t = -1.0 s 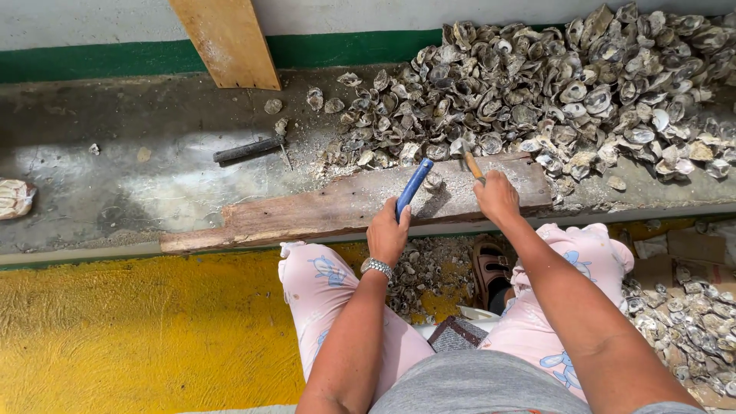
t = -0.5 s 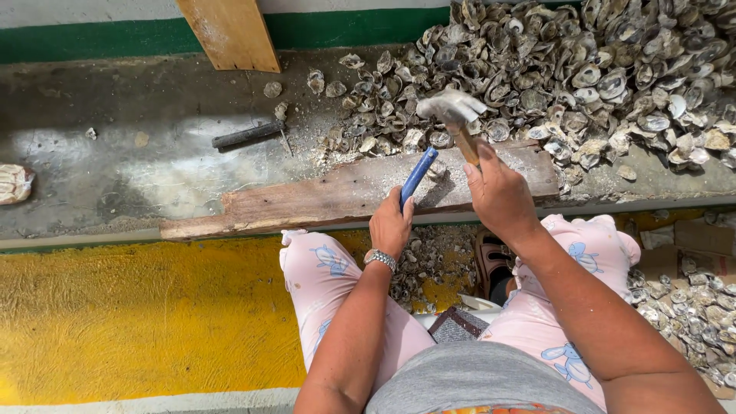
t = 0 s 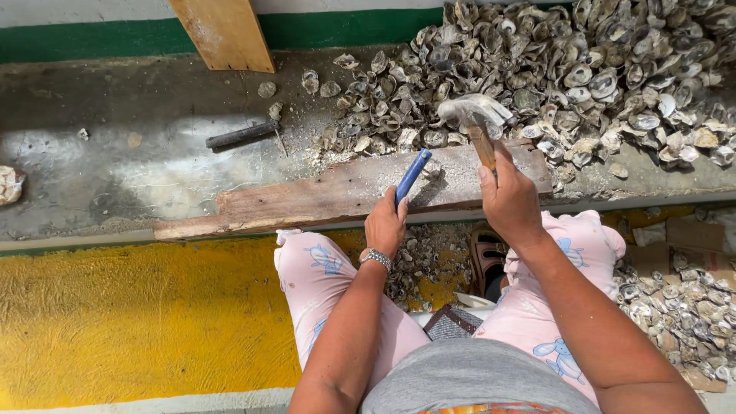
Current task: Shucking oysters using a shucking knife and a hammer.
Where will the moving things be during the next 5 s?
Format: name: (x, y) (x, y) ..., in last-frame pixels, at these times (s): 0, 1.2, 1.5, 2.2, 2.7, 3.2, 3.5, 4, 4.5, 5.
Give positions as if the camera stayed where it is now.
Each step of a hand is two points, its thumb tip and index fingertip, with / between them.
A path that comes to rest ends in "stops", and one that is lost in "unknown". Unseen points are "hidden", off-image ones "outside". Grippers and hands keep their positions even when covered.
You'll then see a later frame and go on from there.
claw hammer with orange and grey handle: (488, 155) (483, 151) (469, 168) (496, 179) (478, 185) stops
blue-handled shucking knife: (412, 177) (413, 171) (415, 170) (414, 171) (428, 176) (404, 164) (397, 164) (408, 178) (366, 160) (351, 153)
small pale oyster shell: (432, 169) (432, 169) (432, 169) (432, 169) (449, 166) (434, 168) (434, 168) (435, 169) (427, 176) hidden
left hand: (404, 199)/(395, 189) (405, 192)/(395, 182) (406, 191)/(397, 184) (408, 190)/(399, 183) (416, 196)/(408, 182) (400, 186)/(391, 177) (394, 188)/(386, 181) (398, 196)/(394, 194) (360, 185)/(364, 183) (353, 178)/(355, 175)
right hand: (482, 174)/(490, 150) (475, 167)/(485, 136) (464, 178)/(466, 147) (481, 168)/(488, 154) (455, 165)/(456, 163) (456, 169)/(456, 161) (464, 166)/(468, 162) (444, 175)/(439, 163) (426, 184)/(427, 167) (435, 198)/(430, 187)

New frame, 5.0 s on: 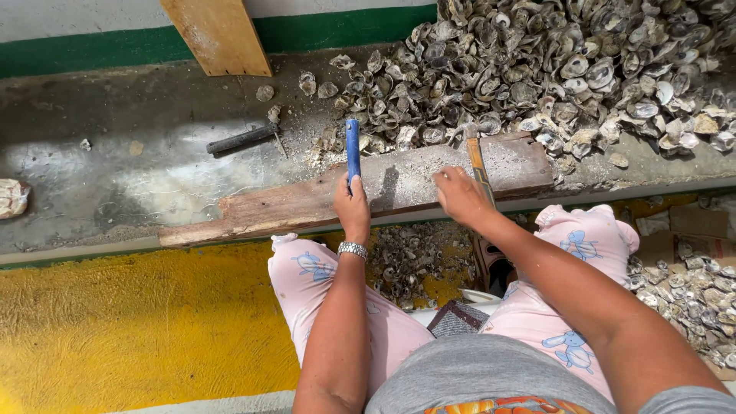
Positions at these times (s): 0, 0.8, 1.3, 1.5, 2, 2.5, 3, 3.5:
claw hammer with orange and grey handle: (483, 184) (483, 184) (483, 184) (483, 184) (483, 184) (483, 184) (481, 183) (464, 167)
blue-handled shucking knife: (353, 152) (323, 159) (330, 160) (335, 158) (345, 155) (381, 154) (398, 169) (402, 163)
oyster shell with pale and dark sides: hidden hidden hidden hidden (406, 105) (416, 169) stops
left hand: (355, 177)/(357, 173) (335, 180)/(341, 177) (342, 181)/(348, 178) (345, 180)/(346, 176) (354, 177)/(356, 174) (378, 178)/(375, 173) (389, 189)/(381, 181) (393, 186)/(384, 177)
right hand: (439, 195)/(434, 184) (427, 219)/(414, 212) (441, 126)/(436, 119) (433, 109)/(429, 95) (416, 104)/(408, 101) (444, 174)/(428, 166) (475, 190)/(489, 185) (465, 186)/(463, 184)

